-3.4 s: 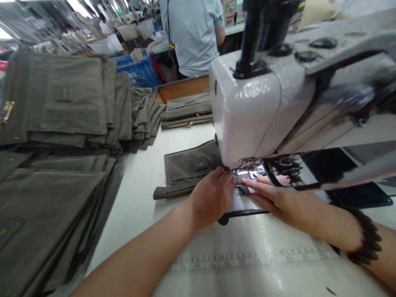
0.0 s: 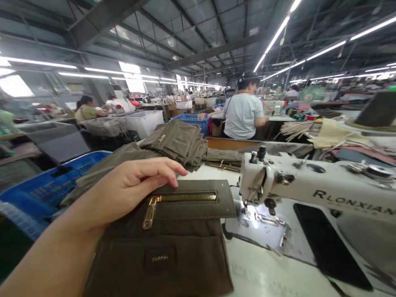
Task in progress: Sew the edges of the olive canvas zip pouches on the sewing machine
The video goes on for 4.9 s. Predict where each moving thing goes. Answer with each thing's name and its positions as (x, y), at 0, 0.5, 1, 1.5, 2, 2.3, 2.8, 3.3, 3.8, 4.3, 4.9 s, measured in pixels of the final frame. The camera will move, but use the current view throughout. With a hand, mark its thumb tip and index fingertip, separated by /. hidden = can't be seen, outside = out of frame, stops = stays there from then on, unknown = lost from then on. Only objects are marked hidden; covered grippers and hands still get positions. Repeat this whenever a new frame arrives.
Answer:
olive canvas zip pouch: (164, 239) (224, 271) (217, 242) (213, 265) (207, 273) (206, 256) (210, 255) (206, 262) (209, 261) (213, 252) (219, 222)
left hand: (169, 175)/(174, 189) (231, 257)/(240, 233) (220, 238)/(232, 221) (234, 247)/(233, 241) (236, 236)/(225, 244) (235, 224)/(223, 230) (238, 225)/(235, 230) (240, 229)/(234, 234) (238, 226)/(233, 233) (239, 217)/(232, 225) (235, 198)/(231, 198)

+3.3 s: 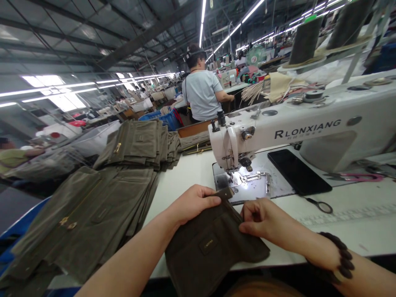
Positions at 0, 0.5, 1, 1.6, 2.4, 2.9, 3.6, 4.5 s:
olive canvas zip pouch: (209, 244) (213, 241) (214, 229) (213, 200) (218, 202) (217, 199) (218, 196) (203, 186)
left hand: (225, 200)/(224, 206) (226, 198)/(225, 205) (226, 189)/(222, 199) (219, 173)/(216, 175) (226, 174)/(229, 173) unknown
right hand: (241, 229)/(252, 228) (246, 225)/(235, 217) (246, 216)/(241, 217) (235, 194)/(235, 197) (239, 197)/(243, 200) (239, 194)/(240, 197) (238, 192)/(238, 194) (256, 196)/(257, 193)

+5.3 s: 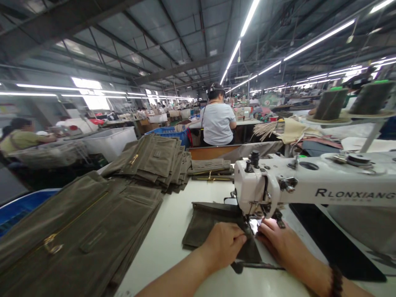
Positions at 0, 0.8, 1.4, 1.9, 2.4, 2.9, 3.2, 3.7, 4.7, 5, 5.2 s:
olive canvas zip pouch: (213, 226) (219, 219) (221, 227) (220, 227) (221, 227) (222, 228) (221, 227) (219, 216) (216, 205) stops
left hand: (245, 236)/(245, 249) (244, 241)/(250, 239) (255, 246)/(259, 248) (260, 254)/(261, 256) (262, 258)/(260, 260) (263, 262)/(261, 263) (261, 262)/(263, 259) (254, 247)/(256, 247) (243, 226)/(247, 230) stops
right hand: (263, 230)/(259, 232) (250, 250)/(258, 254) (262, 260)/(269, 267) (268, 270)/(275, 277) (269, 273)/(277, 277) (271, 270)/(280, 272) (270, 271)/(278, 275) (262, 260)/(264, 258) (262, 260)/(257, 248) (262, 259)/(255, 245) (262, 260)/(255, 245)

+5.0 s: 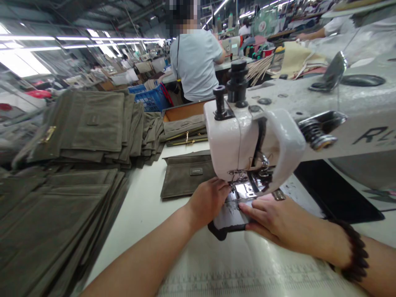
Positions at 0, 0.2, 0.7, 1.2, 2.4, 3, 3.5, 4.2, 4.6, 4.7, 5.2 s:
olive canvas zip pouch: (192, 174) (192, 175) (201, 227) (220, 258) (227, 291) (226, 284) (217, 236) (209, 190) (206, 176) (205, 174) (200, 169)
left hand: (226, 190)/(230, 192) (228, 190)/(231, 193) (205, 219)/(208, 194) outside outside outside outside/(262, 295) (231, 232)/(238, 222) (224, 207)/(231, 197) (223, 203)/(230, 194) (222, 195)/(228, 187)
right hand: (246, 223)/(240, 208) (247, 223)/(239, 208) (256, 232)/(252, 225) outside outside outside outside (257, 243)/(249, 238) (243, 219)/(237, 204) stops

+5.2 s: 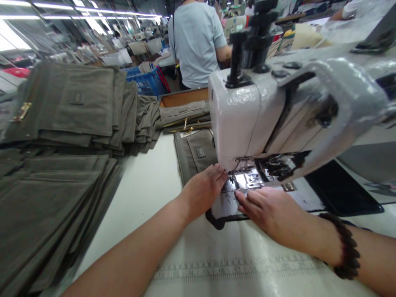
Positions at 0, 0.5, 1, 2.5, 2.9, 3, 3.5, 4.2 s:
olive canvas zip pouch: (199, 158) (192, 207) (202, 227) (193, 184) (191, 181) (193, 179) (192, 179) (192, 172)
left hand: (221, 185)/(228, 177) (233, 228)/(225, 211) (240, 256)/(248, 226) (228, 196)/(236, 189) (226, 197)/(233, 189) (226, 204)/(234, 193) (228, 202)/(235, 190) (227, 188)/(230, 183)
right hand: (242, 209)/(236, 194) (252, 226)/(253, 215) (276, 241)/(256, 228) (256, 191)/(251, 188) (257, 207)/(267, 209) (262, 209)/(275, 215) (256, 195)/(245, 195) (250, 188)/(240, 184)

